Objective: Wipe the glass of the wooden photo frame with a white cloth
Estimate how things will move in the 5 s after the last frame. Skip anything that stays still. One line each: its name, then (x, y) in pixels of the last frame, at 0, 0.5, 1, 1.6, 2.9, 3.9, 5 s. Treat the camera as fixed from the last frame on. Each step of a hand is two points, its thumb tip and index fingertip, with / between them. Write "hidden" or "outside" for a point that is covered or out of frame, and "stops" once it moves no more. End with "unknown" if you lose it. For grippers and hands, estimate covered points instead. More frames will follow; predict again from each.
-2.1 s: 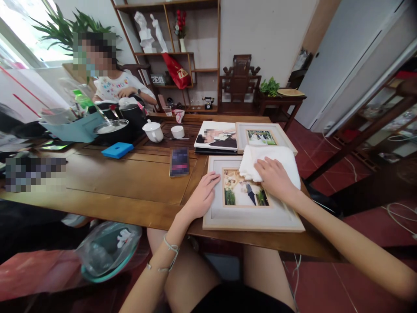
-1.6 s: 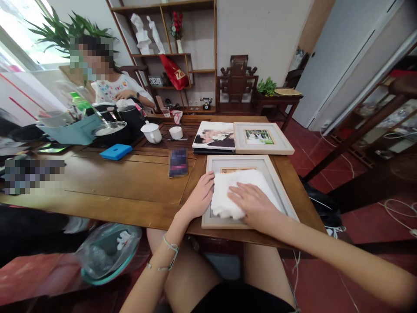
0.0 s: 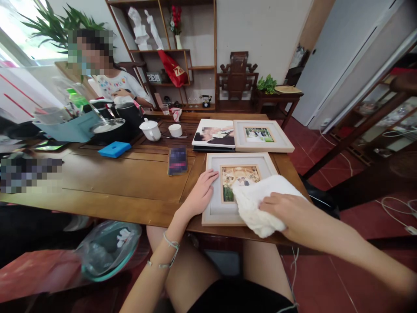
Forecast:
white cloth: (268, 203) (264, 154) (269, 200) (263, 184) (257, 182) (251, 159) (271, 188)
right hand: (280, 220)/(263, 219) (267, 168)/(257, 154) (274, 209)/(259, 205) (267, 199)/(249, 191) (255, 195)/(241, 185) (252, 172)/(238, 159) (276, 201)/(255, 196)

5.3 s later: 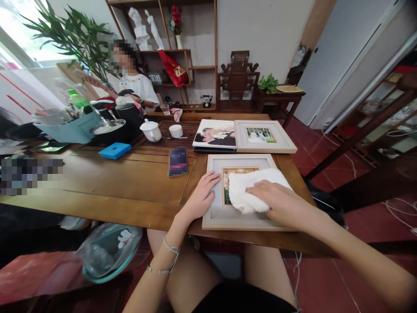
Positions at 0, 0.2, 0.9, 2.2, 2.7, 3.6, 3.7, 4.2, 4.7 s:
white cloth: (259, 190) (264, 164) (260, 183) (255, 197) (252, 186) (271, 167) (269, 161) (274, 216) (264, 157)
right hand: (268, 204)/(249, 196) (263, 175)/(253, 162) (267, 198)/(251, 182) (258, 214)/(243, 191) (251, 204)/(240, 184) (274, 180)/(257, 168) (270, 174)/(256, 160) (290, 232)/(260, 220) (262, 169)/(251, 156)

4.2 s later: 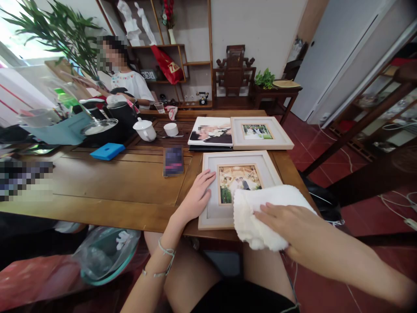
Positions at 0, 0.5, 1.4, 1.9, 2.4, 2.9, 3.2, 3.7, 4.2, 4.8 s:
white cloth: (270, 215) (260, 154) (255, 159) (238, 202) (244, 148) (239, 161) (266, 157) (251, 193) (259, 184) (254, 158)
right hand: (286, 231)/(256, 219) (259, 166)/(247, 154) (256, 172)/(242, 157) (252, 217)/(231, 205) (247, 162)/(237, 153) (242, 173)/(229, 168) (266, 169)/(255, 162) (263, 205)/(239, 195) (266, 193)/(249, 178) (259, 172)/(247, 159)

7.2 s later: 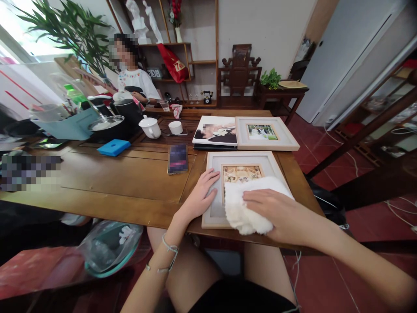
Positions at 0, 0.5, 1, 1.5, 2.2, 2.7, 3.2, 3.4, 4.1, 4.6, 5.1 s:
white cloth: (258, 203) (258, 156) (237, 159) (278, 195) (263, 162) (252, 197) (258, 161) (258, 199) (262, 171) (247, 201) (248, 184)
right hand: (261, 221)/(245, 212) (256, 167)/(243, 160) (243, 171)/(230, 166) (289, 214)/(260, 200) (263, 178)/(250, 163) (266, 213)/(245, 193) (261, 175)/(247, 164) (273, 215)/(245, 199) (264, 186)/(251, 172) (261, 217)/(238, 199) (246, 200)/(236, 185)

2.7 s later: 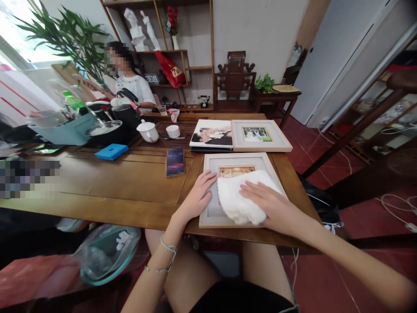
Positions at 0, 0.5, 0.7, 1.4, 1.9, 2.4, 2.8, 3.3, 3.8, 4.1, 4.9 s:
white cloth: (248, 197) (253, 162) (253, 198) (257, 171) (242, 200) (243, 184) (243, 213) (253, 160) (236, 162) (265, 161) (259, 157)
right hand: (261, 211)/(240, 193) (256, 176)/(242, 165) (267, 213)/(240, 198) (258, 186)/(246, 173) (256, 215)/(234, 198) (242, 200)/(232, 185) (253, 234)/(229, 221) (255, 169)/(242, 160) (243, 174)/(225, 166) (269, 175)/(251, 164) (257, 170)/(248, 154)

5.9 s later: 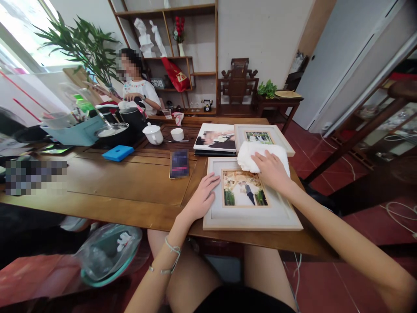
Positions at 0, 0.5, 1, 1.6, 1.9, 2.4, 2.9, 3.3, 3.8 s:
white cloth: (263, 159) (239, 215) (270, 177) (257, 214) (268, 172) (259, 204) (235, 158) (240, 170) (268, 191)
right hand: (262, 171)/(253, 159) (238, 235)/(227, 223) (273, 187)/(261, 182) (274, 234)/(246, 218) (271, 188)/(257, 174) (269, 220)/(252, 209) (240, 168)/(229, 162) (252, 181)/(235, 178) (266, 205)/(255, 198)

